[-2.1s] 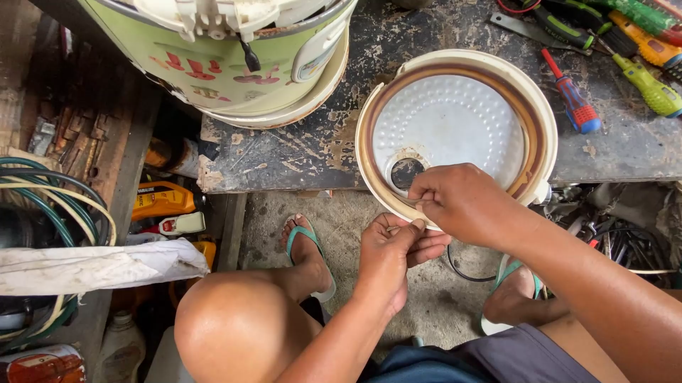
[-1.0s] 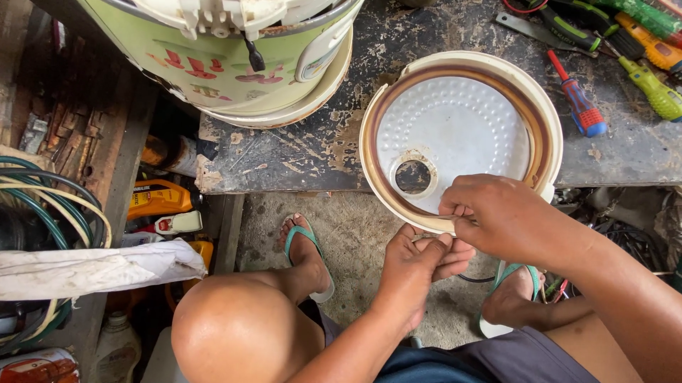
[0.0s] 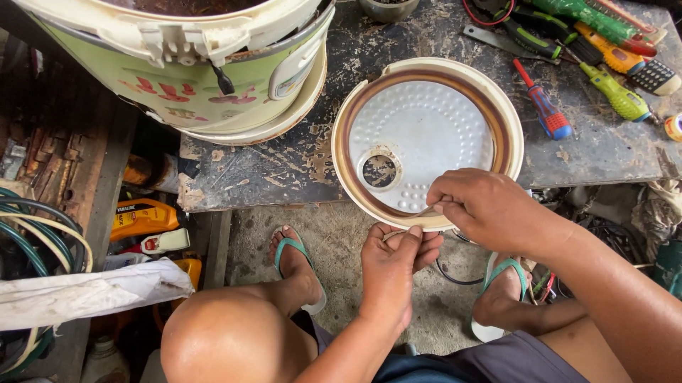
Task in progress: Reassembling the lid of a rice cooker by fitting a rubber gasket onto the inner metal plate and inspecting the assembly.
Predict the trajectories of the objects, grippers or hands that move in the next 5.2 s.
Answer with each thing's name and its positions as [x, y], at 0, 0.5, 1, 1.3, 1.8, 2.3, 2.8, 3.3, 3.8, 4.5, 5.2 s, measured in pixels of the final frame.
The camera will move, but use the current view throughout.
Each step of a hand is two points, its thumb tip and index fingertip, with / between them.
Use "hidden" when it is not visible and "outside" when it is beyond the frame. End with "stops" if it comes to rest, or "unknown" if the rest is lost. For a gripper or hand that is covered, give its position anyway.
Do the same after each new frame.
round rice cooker lid with metal plate and brown gasket: [426, 145] [429, 153] [431, 150] [431, 154] [434, 154] [431, 154] [435, 154] [435, 156] [435, 157] stops
left hand: [418, 226]/[410, 223] [396, 230]/[393, 235] [406, 232]/[404, 231] [413, 234]/[418, 228] [415, 236]/[422, 230] [385, 226]/[393, 225] [418, 236]/[433, 246] [452, 244]/[464, 250] [453, 244]/[463, 238] [511, 248]/[504, 243] [512, 203]/[496, 182]
right hand: [439, 206]/[435, 205] [429, 220]/[426, 223] [423, 217]/[419, 222] [428, 222]/[427, 224] [428, 218]/[433, 223] [445, 214]/[444, 217] [447, 217]/[448, 222] [464, 219]/[453, 228] [464, 218]/[450, 228] [537, 166]/[528, 138] [548, 173]/[528, 142]

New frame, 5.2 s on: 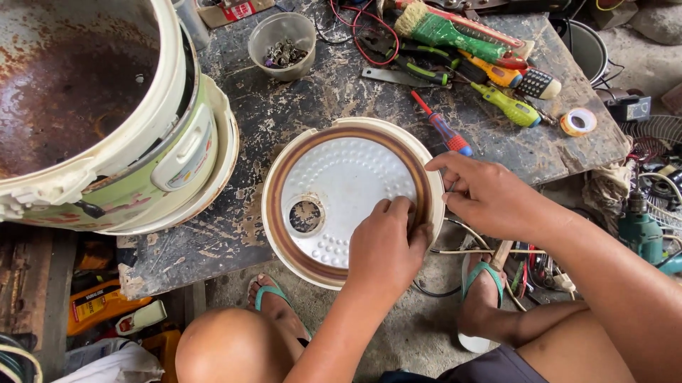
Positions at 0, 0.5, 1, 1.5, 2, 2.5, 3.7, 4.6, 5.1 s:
round rice cooker lid with metal plate and brown gasket: [353, 202] [350, 198] [354, 207] [345, 199] stops
left hand: [423, 232]/[409, 213] [412, 241]/[404, 222] [399, 267]/[406, 252] [397, 240]/[394, 221] [384, 231]/[407, 210] [399, 219]/[390, 210] [396, 221]/[395, 213] [404, 205]/[398, 199] [400, 206]/[394, 199]
right hand: [450, 196]/[429, 170] [442, 192]/[430, 178] [434, 192]/[427, 189] [418, 161]/[407, 151] [418, 167]/[408, 142] [423, 167]/[412, 141] [421, 172]/[413, 143] [425, 183]/[413, 145] [423, 181]/[410, 148]

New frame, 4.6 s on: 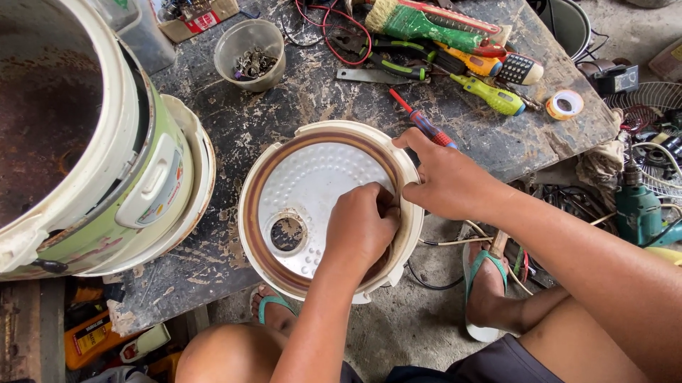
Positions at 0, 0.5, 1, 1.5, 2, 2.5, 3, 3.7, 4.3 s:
round rice cooker lid with metal plate and brown gasket: [330, 210] [330, 210] [328, 209] [330, 211] [330, 211] [330, 210] [330, 212] [286, 209] [293, 177]
left hand: [394, 213]/[388, 206] [390, 216]/[384, 208] [386, 218]/[390, 216] [403, 235]/[395, 219] [389, 231]/[390, 201] [395, 252]/[389, 202] [383, 280]/[401, 243] [321, 281]/[307, 251] [248, 236]/[213, 190]
right hand: [413, 189]/[398, 149] [411, 187]/[395, 152] [414, 186]/[397, 153] [415, 187]/[397, 153] [414, 186]/[396, 151] [415, 184]/[396, 148] [414, 188]/[393, 151] [398, 223]/[364, 187] [359, 175]/[349, 135]

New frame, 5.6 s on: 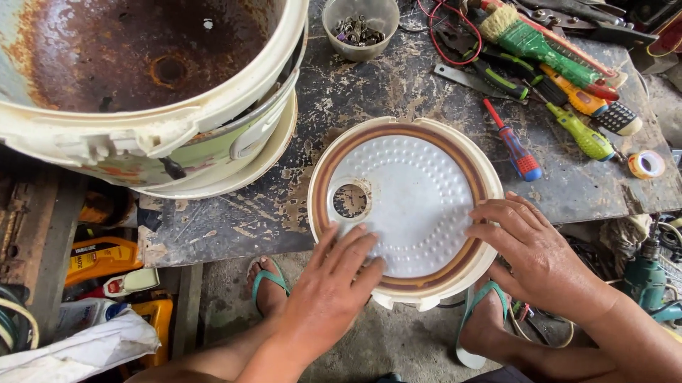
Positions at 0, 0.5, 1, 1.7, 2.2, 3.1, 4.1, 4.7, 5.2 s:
round rice cooker lid with metal plate and brown gasket: [403, 209] [398, 200] [420, 187] stops
left hand: [348, 279]/[382, 262] [419, 335]/[413, 306] [392, 274]/[389, 279] [394, 270]/[399, 281] [392, 270]/[399, 282] [392, 270]/[398, 282] [392, 268]/[396, 284] [400, 269]/[404, 275] [403, 278]/[405, 294]
right hand: [493, 253]/[468, 232] [462, 273]/[454, 245] [408, 276]/[413, 262] [409, 275]/[406, 259] [400, 267]/[395, 250] [397, 248]/[387, 247] [408, 248]/[402, 241] [410, 250]/[407, 252] [411, 251]/[411, 252]

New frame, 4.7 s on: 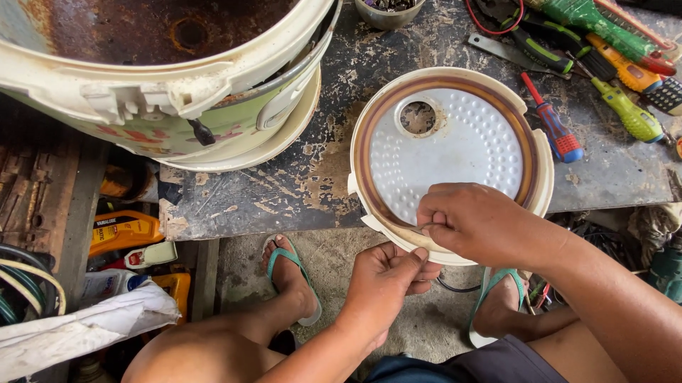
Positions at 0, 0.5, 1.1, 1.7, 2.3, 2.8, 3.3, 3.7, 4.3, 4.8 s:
left hand: [424, 251]/[427, 257] [427, 259]/[428, 275] [422, 243]/[429, 266] stops
right hand: [435, 231]/[431, 233] [436, 232]/[436, 233] [434, 229]/[436, 233] [435, 227]/[432, 229] [434, 222]/[424, 230] [458, 254]/[457, 241] [462, 251]/[453, 244] [467, 260]/[454, 247] [446, 269]/[441, 240] [463, 260]/[450, 247]

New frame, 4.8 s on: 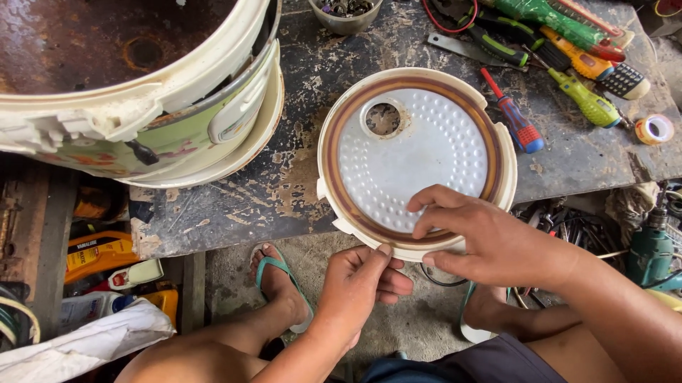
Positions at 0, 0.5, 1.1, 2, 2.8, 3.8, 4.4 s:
left hand: [387, 244]/[402, 266] [404, 249]/[417, 274] [401, 248]/[419, 272] [400, 259]/[399, 253] [393, 245]/[412, 272] [390, 244]/[410, 272] [388, 247]/[400, 265]
right hand: [432, 258]/[419, 247] [418, 238]/[424, 240] [430, 234]/[416, 234] [442, 238]/[420, 231] [418, 266]/[406, 237] [421, 271]/[392, 225] [440, 264]/[413, 219]

